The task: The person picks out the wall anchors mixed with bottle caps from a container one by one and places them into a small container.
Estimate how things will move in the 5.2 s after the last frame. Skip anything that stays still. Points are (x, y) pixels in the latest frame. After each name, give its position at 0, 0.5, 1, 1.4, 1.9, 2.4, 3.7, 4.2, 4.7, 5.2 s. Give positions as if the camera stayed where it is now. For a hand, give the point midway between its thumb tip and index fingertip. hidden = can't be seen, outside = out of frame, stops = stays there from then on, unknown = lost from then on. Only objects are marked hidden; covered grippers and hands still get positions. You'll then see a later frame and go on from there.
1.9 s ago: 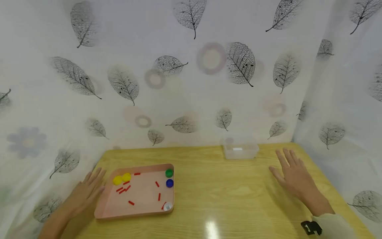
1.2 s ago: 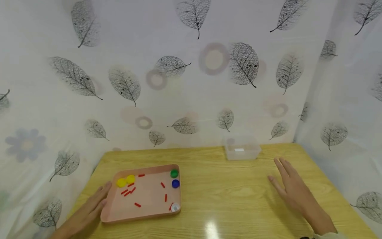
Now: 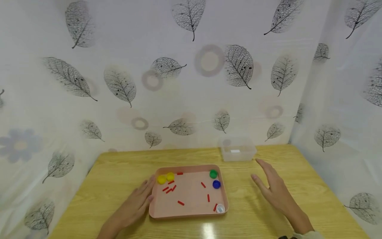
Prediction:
pink plastic tray: (188, 192) (202, 189) (206, 188) stops
red wall anchor: (208, 198) (208, 198) (208, 198) (208, 198) (208, 198) (208, 198) (220, 189) (219, 191) (219, 188) (221, 180)
left hand: (153, 187) (168, 183) (173, 181) unknown
right hand: (254, 167) (249, 165) (248, 159) (245, 163) (231, 172) (224, 180) (222, 193) (223, 195) (221, 192) (224, 183)

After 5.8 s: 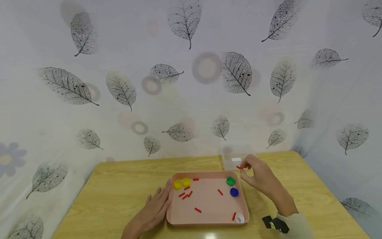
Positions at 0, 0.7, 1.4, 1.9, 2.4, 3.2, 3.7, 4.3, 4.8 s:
red wall anchor: (239, 168) (249, 150) (248, 154) (244, 157) stops
red wall anchor: (234, 216) (234, 216) (234, 216) (234, 216) (234, 216) (234, 216) (232, 212) (232, 211) (229, 202)
right hand: (242, 171) (251, 153) (249, 154) (247, 160) (237, 189) (229, 210) (230, 215) (230, 212) (228, 204)

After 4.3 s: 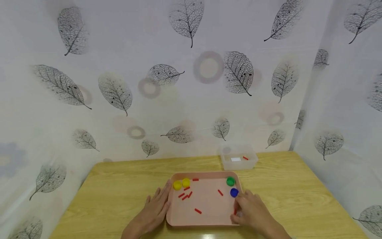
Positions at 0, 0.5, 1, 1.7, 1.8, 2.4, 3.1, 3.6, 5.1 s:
red wall anchor: (235, 214) (233, 205) (234, 191) (239, 170) (240, 166) (240, 151) hidden hidden hidden
right hand: (234, 216) (231, 207) (233, 195) (240, 173) (241, 168) (241, 153) (241, 155) (238, 168) (221, 194)

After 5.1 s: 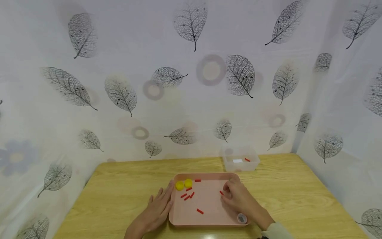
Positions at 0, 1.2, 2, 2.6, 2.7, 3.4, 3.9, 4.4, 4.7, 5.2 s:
red wall anchor: (222, 193) (227, 189) (237, 169) (241, 157) (243, 157) (248, 152) (249, 155) hidden hidden hidden
right hand: (223, 194) (227, 191) (237, 173) (243, 159) (244, 159) (249, 154) (250, 155) (250, 155) (247, 156) (235, 166)

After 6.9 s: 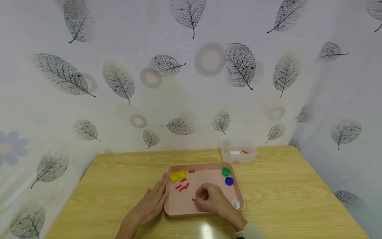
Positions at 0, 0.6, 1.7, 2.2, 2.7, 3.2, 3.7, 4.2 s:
red wall anchor: (195, 200) (194, 200) (193, 199) (194, 198) (201, 188) (218, 171) (232, 163) (239, 153)
right hand: (196, 199) (195, 201) (194, 202) (195, 200) (203, 190) (221, 174) (234, 166) (241, 155)

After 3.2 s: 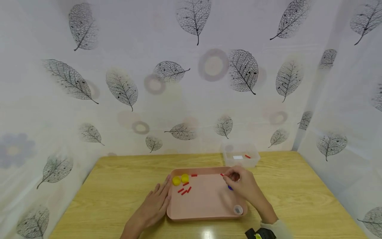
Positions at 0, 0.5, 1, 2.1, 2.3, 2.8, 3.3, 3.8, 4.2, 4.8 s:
red wall anchor: (223, 175) (236, 168) (243, 157) (243, 150) (242, 152) (240, 159) stops
right hand: (224, 179) (238, 171) (245, 159) (245, 152) (245, 152) (246, 152) (240, 152) (229, 159) (219, 163) (202, 172)

